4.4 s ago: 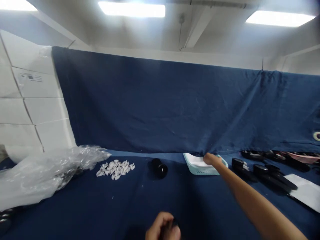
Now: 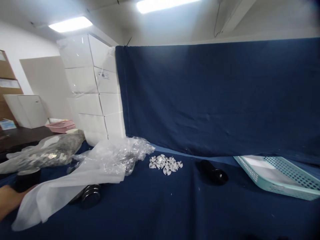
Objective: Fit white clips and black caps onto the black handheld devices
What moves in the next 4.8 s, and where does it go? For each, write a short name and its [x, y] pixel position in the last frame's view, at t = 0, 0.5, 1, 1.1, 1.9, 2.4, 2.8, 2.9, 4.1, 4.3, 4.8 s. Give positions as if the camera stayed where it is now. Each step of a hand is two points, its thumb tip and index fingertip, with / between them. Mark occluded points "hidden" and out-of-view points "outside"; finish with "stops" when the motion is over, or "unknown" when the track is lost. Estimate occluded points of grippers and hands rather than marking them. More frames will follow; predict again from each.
white plastic clip: hidden hidden hidden hidden [237, 201] [237, 211] [238, 216] [240, 217] outside stops

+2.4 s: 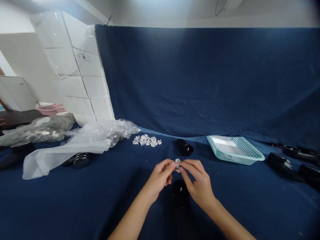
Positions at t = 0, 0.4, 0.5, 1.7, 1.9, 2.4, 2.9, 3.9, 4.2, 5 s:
black handheld device: [182, 202] [182, 202] [182, 202] [183, 205] [183, 206] [183, 207] [181, 206] [180, 209] stops
white plastic clip: [178, 165] [178, 168] [179, 168] [181, 185] [181, 185] [182, 186] stops
left hand: [176, 162]/[178, 168] [176, 163]/[179, 171] [177, 163]/[180, 172] [180, 172]/[178, 182] [180, 171]/[178, 182] [180, 172]/[178, 183] [184, 204]/[185, 174] [185, 205]/[188, 179] [185, 204]/[187, 180] [185, 206]/[187, 174]
right hand: [184, 170]/[178, 164] [185, 171]/[178, 168] [185, 172]/[179, 169] [184, 179]/[184, 187] [184, 180]/[185, 188] [185, 180]/[184, 188] [185, 180]/[183, 187] [185, 182]/[180, 181] [188, 183]/[177, 181] [191, 181]/[179, 177]

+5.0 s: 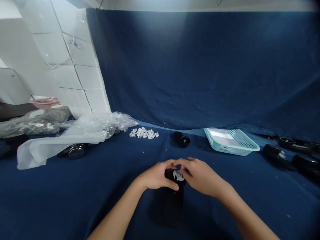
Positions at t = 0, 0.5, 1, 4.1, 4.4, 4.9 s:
black handheld device: [174, 196] [174, 196] [174, 195] hidden hidden [175, 178]
round black cap: [77, 151] [77, 151] [77, 151] [70, 149] [68, 151] [102, 156]
right hand: [185, 169]/[174, 166] [185, 170]/[172, 167] [185, 170]/[173, 167] [58, 172]/[61, 165] [56, 174]/[58, 172] unknown

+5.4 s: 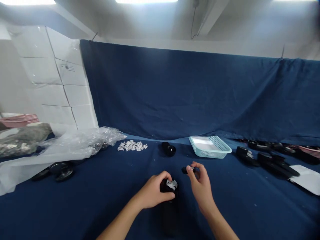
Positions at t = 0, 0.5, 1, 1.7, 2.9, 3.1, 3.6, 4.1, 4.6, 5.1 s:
black handheld device: [169, 202] [171, 198] [173, 199] [176, 197] [179, 180] [175, 182] [180, 181] [180, 180] stops
round black cap: [134, 174] [179, 175] [174, 181] [172, 172] [168, 177] [163, 179] [170, 177] stops
left hand: [173, 197]/[172, 185] [174, 197]/[173, 176] [175, 195]/[176, 173] [173, 183]/[171, 170] [169, 169]/[172, 175] [165, 168]/[171, 184] [174, 189]/[172, 169] [172, 186]/[172, 168] [173, 184]/[171, 167] [171, 183]/[170, 167]

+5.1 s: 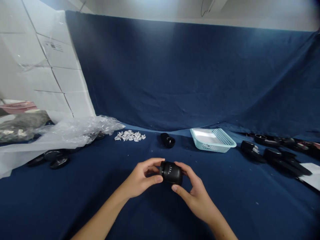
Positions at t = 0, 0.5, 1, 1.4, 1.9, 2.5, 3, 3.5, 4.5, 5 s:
black handheld device: [173, 173] [172, 174] [166, 175] [165, 177] [165, 178] [164, 177] [163, 178] [163, 179] [169, 174] [165, 178]
round black cap: [162, 170] [161, 170] [156, 167] [155, 168] [153, 170] [151, 171] hidden hidden [157, 169] [158, 170]
left hand: [163, 178]/[165, 161] [163, 177]/[166, 162] [157, 165]/[161, 167] [156, 163]/[159, 173] [157, 161]/[160, 169] [154, 171]/[156, 166] [154, 162]/[157, 173] [156, 161]/[160, 175] [161, 165]/[162, 166] [159, 163]/[161, 179]
right hand: [176, 186]/[177, 163] [175, 186]/[175, 165] [169, 185]/[170, 164] [167, 191]/[166, 169] [167, 190]/[168, 168] [168, 183]/[169, 164] [166, 189]/[165, 167] [167, 192]/[163, 171] [173, 180]/[175, 162] [172, 190]/[163, 176]

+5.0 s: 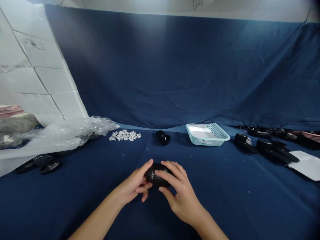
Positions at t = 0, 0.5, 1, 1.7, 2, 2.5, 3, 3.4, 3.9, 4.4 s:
black handheld device: [158, 175] [166, 171] [175, 187] [174, 188] [173, 188] [172, 187] stops
round black cap: [152, 168] [153, 168] [160, 173] [159, 171] [158, 171] stops
left hand: [153, 160]/[155, 177] [158, 170]/[159, 164] [163, 186]/[166, 168] [160, 171]/[160, 166] [160, 169]/[158, 160] [162, 176]/[159, 162] [161, 174]/[159, 158] [161, 174]/[160, 161] [159, 170]/[159, 162] [161, 173]/[158, 158]
right hand: [166, 187]/[156, 174] [169, 174]/[168, 159] [174, 164]/[167, 172] [172, 166]/[166, 166] [171, 166]/[167, 166] [170, 166]/[167, 166] [170, 166]/[168, 165] stops

